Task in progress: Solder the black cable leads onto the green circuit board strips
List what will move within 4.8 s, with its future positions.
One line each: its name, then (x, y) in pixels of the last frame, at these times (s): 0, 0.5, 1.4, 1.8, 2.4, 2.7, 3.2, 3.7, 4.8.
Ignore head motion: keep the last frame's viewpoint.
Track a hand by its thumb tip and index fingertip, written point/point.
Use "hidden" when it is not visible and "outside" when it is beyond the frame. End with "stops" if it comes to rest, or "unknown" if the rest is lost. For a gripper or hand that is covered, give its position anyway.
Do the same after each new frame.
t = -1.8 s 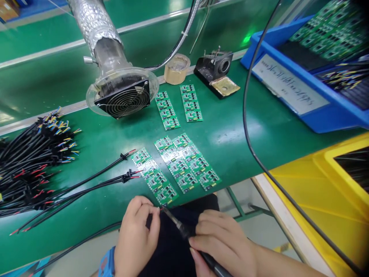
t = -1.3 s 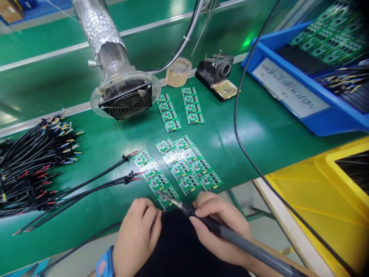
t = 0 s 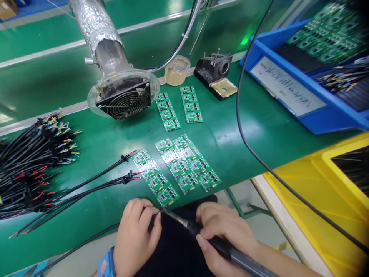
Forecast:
soldering iron: (225, 249) (223, 245) (202, 239) (216, 230) (210, 234) (206, 235) (216, 228) (213, 226) (205, 225)
black cable with red leads: (95, 235) (123, 249) stops
black cable with red leads: (78, 198) (76, 201) (86, 213) (87, 212) (87, 211) (88, 212) (88, 214) (82, 222) (82, 222)
black cable with red leads: (72, 198) (72, 198) (72, 198) (72, 198) (72, 198) (72, 198) (72, 198) (78, 201) (79, 210)
left hand: (157, 216)/(161, 214) (133, 180)/(135, 176) (148, 197)/(151, 196) (149, 198)/(151, 197) (149, 202)/(153, 197) (149, 202)/(152, 199) (151, 206)/(154, 198) (136, 179)/(138, 176) (140, 183)/(141, 185)
right hand: (201, 234)/(202, 242) (202, 229)/(202, 236) (180, 219)/(179, 224) (190, 215)/(190, 215) (187, 220)/(186, 221) (186, 223)/(185, 224) (191, 215)/(191, 213) (179, 204)/(180, 205) (173, 202)/(173, 203)

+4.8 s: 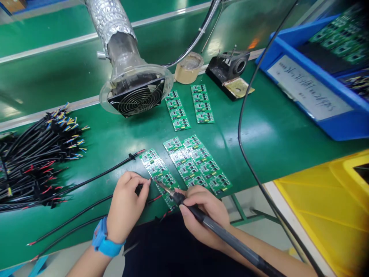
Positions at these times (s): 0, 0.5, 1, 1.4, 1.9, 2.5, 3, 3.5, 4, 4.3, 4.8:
soldering iron: (219, 231) (210, 233) (214, 231) (222, 229) (215, 231) (220, 229) (223, 223) (228, 224) (221, 228) (224, 226) (232, 228)
right hand: (183, 204)/(185, 205) (177, 208)/(178, 209) (181, 205)/(183, 207) (186, 202)/(189, 204) (181, 204)/(183, 205) (180, 202)/(183, 203) (185, 201)/(189, 202) (185, 199)/(189, 200) (183, 202)/(186, 204) (186, 201)/(188, 202) (192, 203)/(195, 206)

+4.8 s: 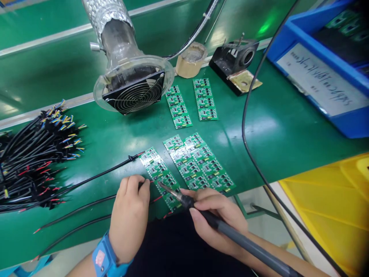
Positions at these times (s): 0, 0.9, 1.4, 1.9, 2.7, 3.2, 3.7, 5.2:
soldering iron: (236, 236) (230, 233) (230, 232) (332, 169) (225, 31) (230, 30) (255, 67) (202, 205)
black cable with red leads: (91, 204) (90, 205) (89, 206) (97, 203) (96, 208) (94, 210) (68, 225) (68, 218)
black cable with red leads: (86, 181) (86, 181) (86, 181) (86, 181) (86, 181) (86, 181) (86, 181) (76, 190)
brown tape roll: (191, 60) (191, 60) (191, 60) (191, 60) (191, 60) (192, 78) (192, 75) (191, 78)
left hand: (144, 190)/(150, 183) (145, 191)/(148, 183) (144, 191)/(148, 183) (139, 189)/(148, 181) (144, 186)/(144, 180) (144, 187)/(145, 181) (141, 188)/(144, 176) (141, 171)/(142, 172)
right hand: (193, 207)/(197, 211) (187, 207)/(190, 208) (184, 207)/(189, 207) (293, 143)/(294, 154) (207, 41)/(200, 53) (216, 46)/(215, 61) (222, 71)/(217, 66) (171, 187)/(171, 186)

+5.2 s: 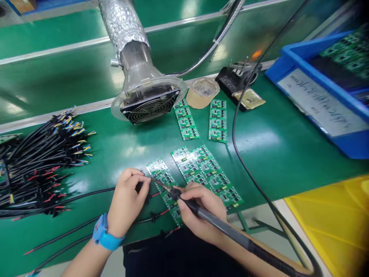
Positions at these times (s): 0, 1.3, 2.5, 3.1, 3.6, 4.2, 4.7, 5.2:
soldering iron: (216, 222) (202, 224) (224, 232) (206, 234) (220, 230) (222, 247) (227, 213) (218, 209)
black cable with red leads: (81, 196) (82, 196) (79, 194) (77, 196) (77, 195) (72, 198) (77, 197) (77, 197)
left hand: (149, 181)/(150, 182) (148, 178)/(150, 184) (147, 180)/(148, 187) (143, 181)/(144, 187) (142, 180)/(143, 188) (139, 183)/(141, 188) (70, 176)/(77, 166) (53, 150)/(48, 138)
right hand: (181, 200)/(182, 199) (175, 202)/(175, 200) (197, 213)/(198, 211) (177, 211)/(177, 207) (188, 208)/(190, 207) (191, 224)/(193, 222) (210, 205)/(212, 203) (213, 208)/(215, 207)

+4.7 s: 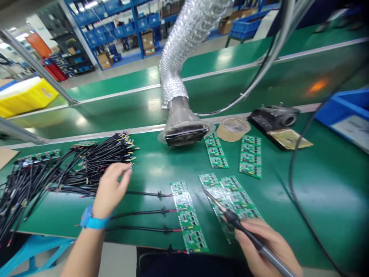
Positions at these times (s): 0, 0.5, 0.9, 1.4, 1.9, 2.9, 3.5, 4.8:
soldering iron: (254, 240) (244, 232) (263, 247) (284, 257) (289, 264) (308, 271) (305, 273) (303, 274)
black cable with blue and yellow leads: hidden hidden hidden (131, 168) (147, 173) stops
black cable with blue and yellow leads: hidden hidden hidden (132, 173) (143, 175) (155, 174) stops
black cable with blue and yellow leads: hidden hidden hidden hidden hidden (150, 208) (151, 210) (151, 219)
left hand: (127, 171)/(130, 166) (115, 152)/(113, 144) (111, 151)/(110, 148) (157, 180)/(170, 163) (181, 189)/(183, 187) (194, 218)/(195, 222) (194, 220)/(196, 222) (193, 218)/(195, 218)
right hand: (237, 229)/(239, 226) (239, 231)/(241, 230) (254, 240)/(256, 240) (266, 243)/(272, 243) (268, 248)/(278, 247) (249, 237)/(254, 244) (248, 239)/(252, 243) (246, 238)/(248, 239)

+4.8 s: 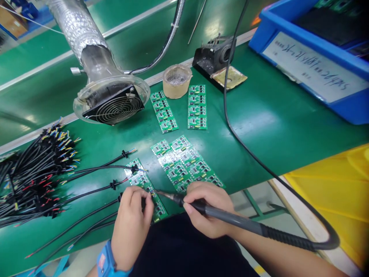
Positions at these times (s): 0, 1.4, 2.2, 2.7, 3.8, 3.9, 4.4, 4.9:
soldering iron: (228, 217) (223, 212) (198, 206) (205, 215) (247, 233) (247, 233) (253, 232) (247, 232)
black cable with blue and yellow leads: (104, 220) (107, 223) (93, 234) (103, 228) stops
left hand: (148, 197)/(150, 197) (147, 192)/(149, 193) (138, 191)/(140, 193) (62, 165)/(66, 165) (157, 215)/(160, 216) stops
right hand: (188, 201)/(186, 204) (183, 197)/(182, 198) (200, 207)/(199, 210) (199, 207)/(196, 212) (205, 220)/(205, 226) (205, 221)/(205, 226) (215, 221)/(215, 227) (205, 222)/(204, 225)

